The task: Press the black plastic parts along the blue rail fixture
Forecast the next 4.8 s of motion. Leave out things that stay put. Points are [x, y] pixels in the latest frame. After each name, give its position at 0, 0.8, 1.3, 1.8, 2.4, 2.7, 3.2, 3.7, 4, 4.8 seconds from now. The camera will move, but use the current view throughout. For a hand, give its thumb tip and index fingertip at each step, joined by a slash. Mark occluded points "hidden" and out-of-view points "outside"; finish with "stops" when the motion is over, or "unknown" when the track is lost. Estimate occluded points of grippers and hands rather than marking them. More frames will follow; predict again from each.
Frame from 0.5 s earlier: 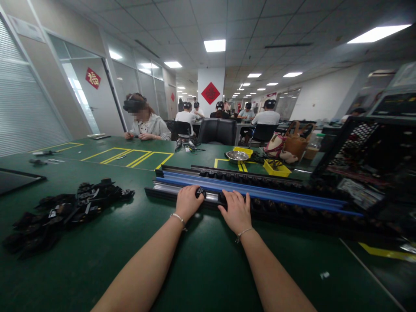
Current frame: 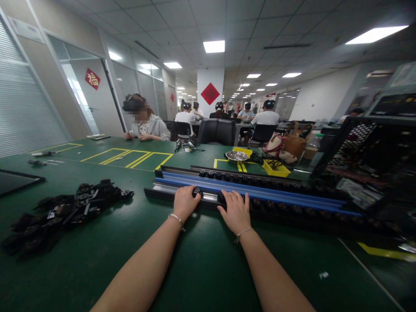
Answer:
small black plastic part: [196, 192] [193, 190] [191, 190] [188, 189] [183, 188] [183, 188] [181, 188] [179, 187] [177, 187] [174, 187]
left hand: [198, 194]/[197, 187] [194, 192]/[193, 186] [192, 192]/[190, 185] [189, 191]/[188, 185] [185, 190]/[184, 184] [184, 190]/[183, 184] [183, 190]/[181, 182] [180, 189]/[178, 182] [179, 189]/[177, 182] [176, 188]/[174, 180]

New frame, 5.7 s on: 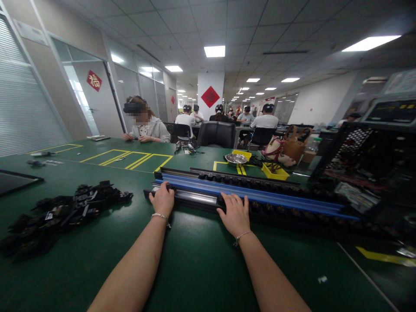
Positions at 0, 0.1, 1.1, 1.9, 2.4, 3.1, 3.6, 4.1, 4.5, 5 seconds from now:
small black plastic part: [168, 187] [167, 187] [162, 187] [159, 188] [155, 187] [151, 186] [150, 186] [148, 186] [144, 186] [138, 181]
left hand: [169, 190]/[168, 183] [169, 190]/[167, 183] [164, 189]/[160, 186] [162, 189]/[159, 186] [159, 189]/[155, 186] [153, 189]/[150, 185] [151, 188]/[149, 185] [150, 188]/[147, 185] [146, 186]/[143, 184] [140, 183]/[134, 179]

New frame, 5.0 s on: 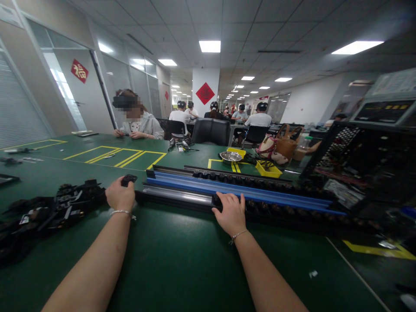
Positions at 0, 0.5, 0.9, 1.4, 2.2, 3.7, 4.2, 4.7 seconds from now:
small black plastic part: [128, 180] [80, 191] hidden hidden hidden hidden hidden hidden
small black plastic part: [216, 201] [216, 201] [216, 201] [216, 201] [204, 197] [189, 192] [187, 193] [183, 192]
left hand: [131, 182]/[124, 178] [86, 194]/[76, 196] [105, 186]/[93, 176] [202, 202]/[200, 186] [205, 199]/[203, 193] [191, 195]/[190, 191] [189, 194]/[187, 190] [186, 193]/[185, 190]
right hand: [216, 207]/[217, 194] [216, 207]/[217, 194] [215, 207]/[216, 193] [212, 209]/[214, 191] [212, 211]/[207, 198] [212, 211]/[208, 203] stops

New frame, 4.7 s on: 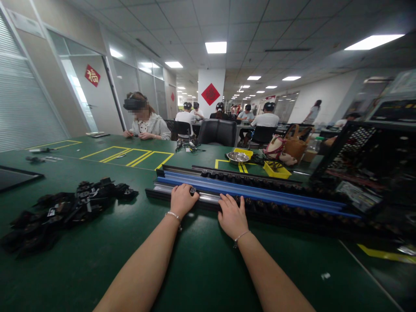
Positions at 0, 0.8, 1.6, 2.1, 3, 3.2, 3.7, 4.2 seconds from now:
small black plastic part: [192, 191] [190, 190] [186, 190] [182, 189] [172, 187] [170, 186] [165, 185] [161, 185]
left hand: [195, 192]/[193, 189] [192, 192]/[191, 189] [188, 191]/[187, 188] [185, 190]/[183, 187] [176, 187]/[174, 186] [173, 187]/[172, 186] [169, 187]/[162, 182] [165, 185]/[160, 183]

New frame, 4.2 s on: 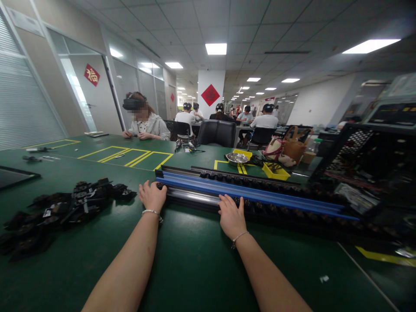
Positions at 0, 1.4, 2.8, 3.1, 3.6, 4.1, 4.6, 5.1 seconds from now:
small black plastic part: [160, 185] [152, 185] [140, 182] [121, 179] [112, 187] hidden hidden hidden
left hand: [164, 186]/[159, 183] [157, 184]/[152, 183] [146, 181]/[140, 179] [127, 180]/[119, 178] [113, 188]/[107, 185] [157, 180]/[151, 170] [221, 206]/[221, 195] [224, 206]/[223, 196]
right hand: [223, 210]/[216, 206] [223, 210]/[216, 206] [224, 211]/[218, 206] [223, 211]/[218, 207] [222, 210]/[219, 204] [223, 209]/[222, 200] [224, 207]/[222, 198] [226, 207]/[224, 194]

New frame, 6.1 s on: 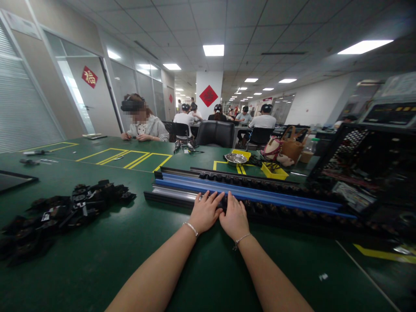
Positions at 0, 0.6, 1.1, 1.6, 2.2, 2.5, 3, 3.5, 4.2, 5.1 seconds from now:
small black plastic part: [224, 201] [224, 204] [224, 204] [224, 203] [222, 203] [220, 201] [215, 199] [213, 199] [210, 198] [206, 197]
left hand: [221, 209]/[224, 194] [219, 217]/[229, 199] [223, 216]/[230, 201] [224, 214]/[229, 203] [222, 213]/[226, 203] [218, 213]/[225, 203] [215, 212]/[221, 202] [212, 212]/[217, 201] [210, 208]/[214, 202] [210, 201]/[208, 204]
right hand: [225, 211]/[229, 193] [232, 213]/[230, 190] [229, 211]/[233, 190] [230, 208]/[231, 192] [226, 211]/[225, 199] [227, 213]/[224, 201] [228, 213]/[224, 206] stops

